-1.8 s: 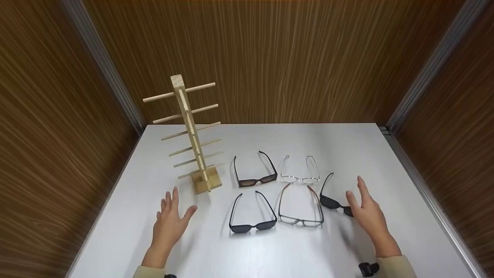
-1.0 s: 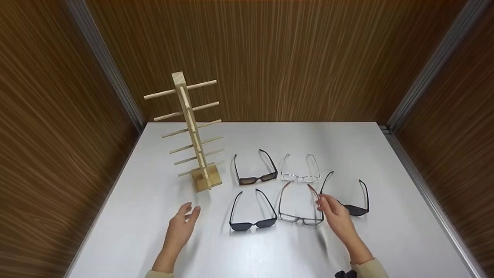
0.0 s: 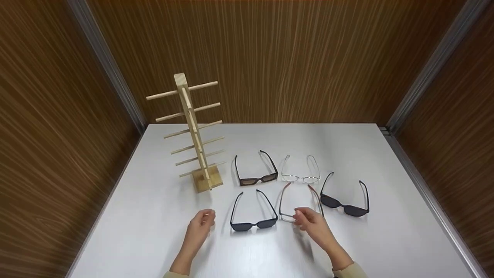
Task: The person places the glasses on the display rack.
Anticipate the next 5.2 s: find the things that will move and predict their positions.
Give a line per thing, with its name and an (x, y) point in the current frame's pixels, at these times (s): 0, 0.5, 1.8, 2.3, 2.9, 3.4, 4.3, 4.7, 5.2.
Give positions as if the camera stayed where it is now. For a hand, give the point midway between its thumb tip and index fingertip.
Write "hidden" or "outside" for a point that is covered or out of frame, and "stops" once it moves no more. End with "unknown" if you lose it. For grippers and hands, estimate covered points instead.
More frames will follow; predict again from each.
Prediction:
black sunglasses: (254, 225) (254, 225) (254, 225) (252, 225) (249, 223) (244, 220) (235, 212) (228, 210) (219, 204)
left hand: (218, 208) (226, 211) (237, 217) (237, 218) (233, 215) (228, 213) (217, 207) (210, 208) (202, 204)
right hand: (300, 208) (294, 211) (278, 216) (277, 215) (275, 212) (270, 209) (260, 198) (252, 195) (243, 188)

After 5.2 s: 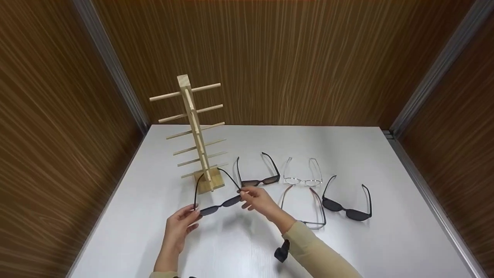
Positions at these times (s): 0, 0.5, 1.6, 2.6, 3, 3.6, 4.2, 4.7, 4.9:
black sunglasses: (220, 205) (215, 197) (210, 187) stops
left hand: (203, 206) (199, 197) (194, 185) (195, 187) (192, 192) (199, 202) (213, 208) (222, 207) (226, 206)
right hand: (245, 190) (239, 183) (233, 174) (237, 178) (240, 182) (248, 189) (258, 195) (271, 196) (277, 195)

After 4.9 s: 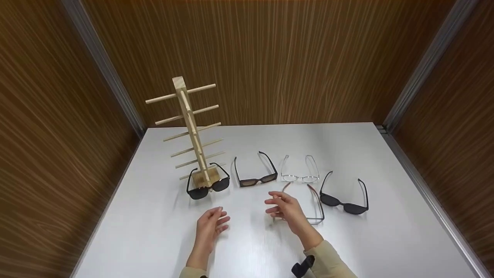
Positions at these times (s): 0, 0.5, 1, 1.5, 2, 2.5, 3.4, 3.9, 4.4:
left hand: (226, 206) (234, 203) (249, 201) (259, 201) (267, 201) (276, 206) (285, 209) stops
right hand: (275, 193) (290, 192) (307, 193) (326, 194) (342, 200) (334, 211) (328, 215) stops

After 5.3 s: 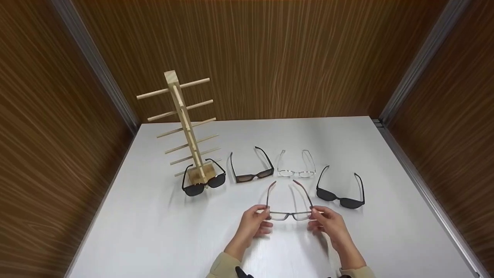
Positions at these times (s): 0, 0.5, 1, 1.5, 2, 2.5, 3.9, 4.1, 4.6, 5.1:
gray eyeglasses with brown temples: (289, 214) (285, 210) (277, 207) (266, 203) (255, 200) (244, 197) (214, 189) (209, 187) (206, 181) (204, 175)
left hand: (274, 206) (267, 202) (259, 200) (248, 197) (236, 195) (224, 194) (194, 189) (190, 186) (187, 180) (184, 175)
right hand: (316, 207) (310, 203) (302, 199) (292, 193) (280, 188) (269, 183) (238, 174) (235, 171) (231, 165) (228, 161)

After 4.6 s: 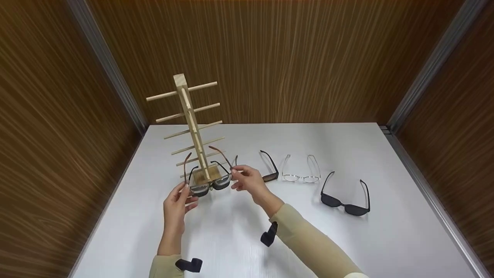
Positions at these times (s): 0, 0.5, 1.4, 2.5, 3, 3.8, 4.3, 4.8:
left hand: (192, 181) (189, 176) (190, 174) (185, 181) (190, 187) (206, 198) (216, 198) (225, 196)
right hand: (236, 168) (232, 163) (231, 163) (239, 163) (248, 166) (265, 173) (274, 176) (282, 177)

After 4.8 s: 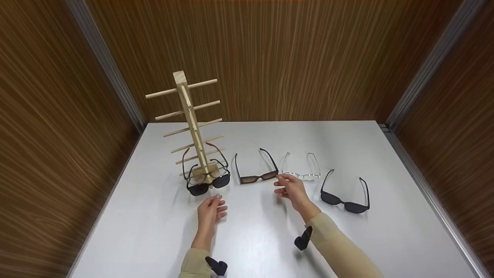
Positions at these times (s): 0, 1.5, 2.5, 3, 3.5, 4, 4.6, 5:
left hand: (224, 194) (245, 181) (246, 176) (247, 178) stops

